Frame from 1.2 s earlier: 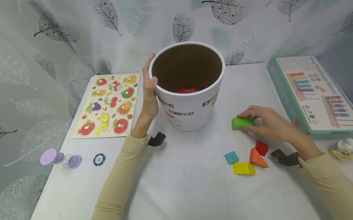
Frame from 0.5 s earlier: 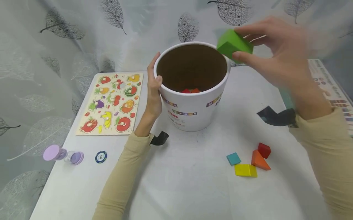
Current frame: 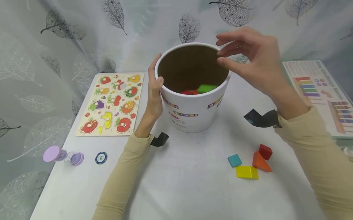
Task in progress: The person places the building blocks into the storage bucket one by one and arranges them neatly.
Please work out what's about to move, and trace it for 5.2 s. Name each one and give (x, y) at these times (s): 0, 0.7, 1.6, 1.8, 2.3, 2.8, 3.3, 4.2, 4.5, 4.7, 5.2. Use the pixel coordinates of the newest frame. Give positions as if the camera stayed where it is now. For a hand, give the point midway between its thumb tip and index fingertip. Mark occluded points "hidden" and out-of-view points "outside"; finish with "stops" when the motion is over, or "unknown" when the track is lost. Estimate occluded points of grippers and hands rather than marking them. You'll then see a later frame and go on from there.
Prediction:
small red block: (265, 152) (265, 152) (255, 138) (253, 128) (235, 63) hidden hidden hidden hidden hidden hidden
orange triangular block: (260, 163) (260, 163) (260, 163) (260, 163) (260, 163) (260, 163) (260, 163) (253, 134) (247, 125) (247, 121) (246, 119)
right hand: (221, 51) (261, 133) (256, 141) (256, 131) (240, 68) (221, 69) (251, 128) (253, 137) (252, 127) (254, 120) (249, 120)

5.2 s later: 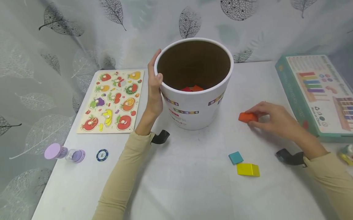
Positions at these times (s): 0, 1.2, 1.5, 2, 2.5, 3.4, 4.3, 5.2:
orange triangular block: (248, 117) (212, 75) hidden hidden hidden hidden hidden hidden
small teal block: (236, 158) (236, 158) (236, 158) (236, 158) (240, 146) (221, 63) hidden hidden
right hand: (251, 118) (216, 59) (221, 75) (233, 159) (236, 150) (221, 68) (225, 84) (247, 169)

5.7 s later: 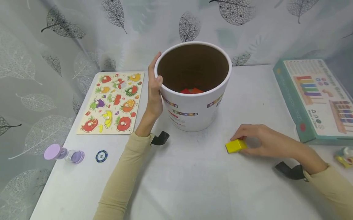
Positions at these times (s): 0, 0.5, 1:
yellow wooden block: (236, 145) (221, 74) (209, 75)
right hand: (239, 147) (228, 77) (213, 61)

